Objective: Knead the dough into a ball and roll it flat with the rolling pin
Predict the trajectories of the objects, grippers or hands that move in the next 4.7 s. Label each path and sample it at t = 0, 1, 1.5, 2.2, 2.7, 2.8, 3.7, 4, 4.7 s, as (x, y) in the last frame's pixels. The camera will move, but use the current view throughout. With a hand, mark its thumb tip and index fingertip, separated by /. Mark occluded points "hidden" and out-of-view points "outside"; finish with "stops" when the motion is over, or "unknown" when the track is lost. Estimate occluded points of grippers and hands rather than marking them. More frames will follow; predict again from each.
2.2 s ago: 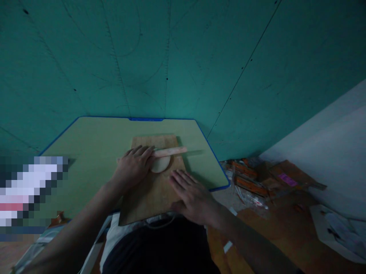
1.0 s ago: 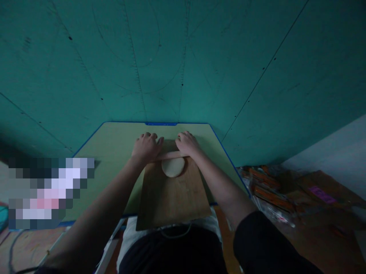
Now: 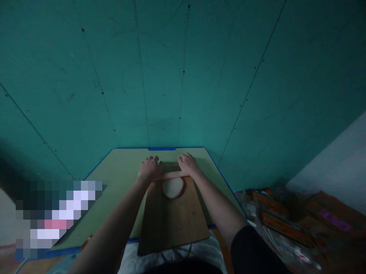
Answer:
wooden rolling pin: (170, 175) (172, 178) (172, 186) (172, 182) (172, 180) (171, 177) (172, 183) (172, 184) (174, 181)
left hand: (161, 162)/(158, 161) (164, 173)/(163, 172) (166, 193)/(162, 180) (166, 187)/(161, 180) (170, 177)/(162, 171) (168, 172)/(161, 166) (170, 190)/(162, 180) (174, 199)/(163, 180) (177, 191)/(169, 177)
right hand: (177, 161)/(178, 161) (181, 168)/(179, 165) (182, 185)/(182, 175) (180, 182)/(180, 176) (176, 169)/(179, 168) (176, 168)/(179, 168) (179, 182)/(180, 173) (180, 185)/(183, 173) (181, 181)/(181, 171)

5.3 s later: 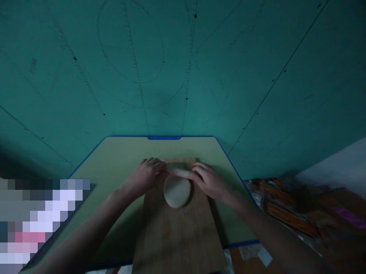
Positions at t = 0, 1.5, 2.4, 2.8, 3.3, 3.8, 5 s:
wooden rolling pin: (178, 173) (176, 217) (171, 209) (168, 210) (166, 210) (168, 208) (180, 211)
left hand: (166, 172)/(166, 170) (152, 225)/(162, 217) (178, 168)/(184, 168) (180, 161)/(190, 169) (184, 162)/(191, 174) (183, 163)/(190, 173) (184, 165)/(191, 175)
right hand: (191, 173)/(189, 174) (201, 220)/(196, 211) (193, 214)/(190, 201) (181, 216)/(183, 209) (181, 214)/(184, 208) (182, 211)/(185, 204) (195, 197)/(192, 186)

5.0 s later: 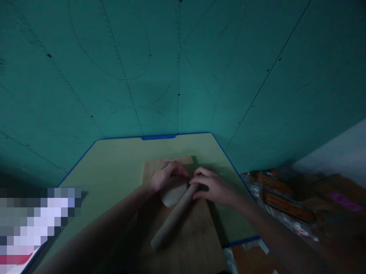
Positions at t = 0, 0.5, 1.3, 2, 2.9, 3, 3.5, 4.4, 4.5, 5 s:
wooden rolling pin: (177, 213) (179, 213) (188, 208) (181, 172) (158, 177) (157, 178) (156, 185) (156, 198) stops
left hand: (178, 165)/(186, 175) (178, 164)/(185, 175) (178, 161)/(182, 172) (169, 157)/(176, 163) (138, 185)/(145, 183) (138, 190)/(144, 188) (140, 214)/(151, 192) (146, 212)/(151, 196) (148, 216)/(154, 194) (153, 214)/(155, 194)
right hand: (191, 197)/(188, 186) (192, 194)/(189, 179) (190, 193)/(185, 165) (182, 176)/(165, 174) (184, 169)/(176, 164) (182, 168)/(173, 162) (167, 221)/(165, 176) (171, 216)/(173, 170) (171, 215)/(175, 170) (168, 216)/(172, 173)

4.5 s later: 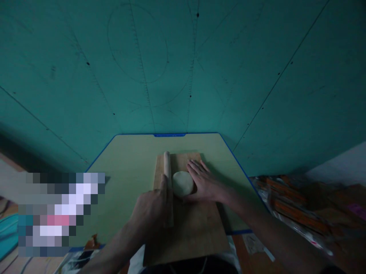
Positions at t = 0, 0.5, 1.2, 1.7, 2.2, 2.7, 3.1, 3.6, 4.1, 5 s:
wooden rolling pin: (168, 188) (168, 189) (155, 187) (155, 188) (155, 188) (153, 182) (180, 189) (180, 183) (185, 178) (177, 175)
round white dough: (183, 184) (183, 184) (184, 166) (183, 186) (185, 184) stops
left hand: (161, 201)/(166, 184) (165, 200)/(167, 185) (153, 197)/(151, 182) (154, 197)/(151, 182) (154, 198)/(151, 182) (149, 193)/(149, 180) (165, 193)/(171, 188) (174, 176)/(170, 168) (176, 173)/(175, 168) (165, 165)/(161, 163)
right hand: (181, 203)/(185, 164) (179, 204)/(182, 167) (185, 162)/(179, 161) (177, 178)/(174, 169) (171, 232)/(166, 201) (205, 182)/(202, 164) (202, 168)/(196, 160) (196, 163)/(194, 158) (201, 154)/(198, 153) (187, 151)/(184, 150)

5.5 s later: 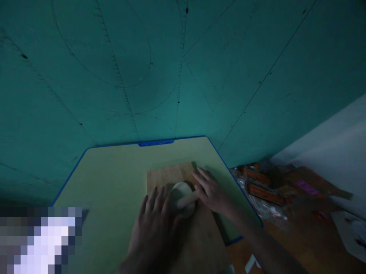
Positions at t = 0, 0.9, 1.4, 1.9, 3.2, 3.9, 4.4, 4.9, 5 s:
wooden rolling pin: (182, 202) (181, 207) (180, 199) (180, 211) (172, 190) (176, 202) (172, 184) (176, 200) (177, 201)
left hand: (176, 213)/(172, 193) (167, 202)/(160, 187) (168, 188)/(161, 175) (170, 214)/(165, 195) (165, 186)/(156, 177) (171, 204)/(157, 188) (163, 176)/(159, 172) (167, 206)/(161, 195) (165, 209)/(163, 199)
right hand: (195, 184)/(190, 172) (193, 211)/(189, 189) (192, 198)/(188, 183) (193, 217)/(189, 193) (179, 168)/(179, 162) (188, 192)/(185, 176) (180, 167)/(179, 161) (189, 191)/(184, 178) (190, 190)/(183, 180)

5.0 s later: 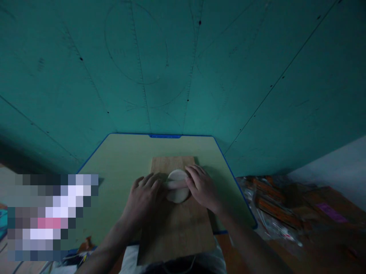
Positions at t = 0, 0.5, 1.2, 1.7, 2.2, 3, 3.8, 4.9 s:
wooden rolling pin: (174, 184) (175, 172) (174, 174) (175, 190) (174, 175) (175, 192) (176, 198) (176, 193)
left hand: (163, 189)/(163, 181) (166, 173)/(164, 174) (166, 171)/(161, 163) (166, 215)/(160, 192) (171, 177)/(162, 163) (161, 176)/(159, 183) (163, 190)/(166, 176) (167, 187)/(167, 173)
right hand: (187, 176)/(183, 167) (188, 160)/(186, 158) (184, 167)/(185, 159) (193, 203)/(191, 182) (185, 170)/(186, 159) (191, 185)/(189, 188) (193, 185)/(190, 173) (192, 180)/(189, 168)

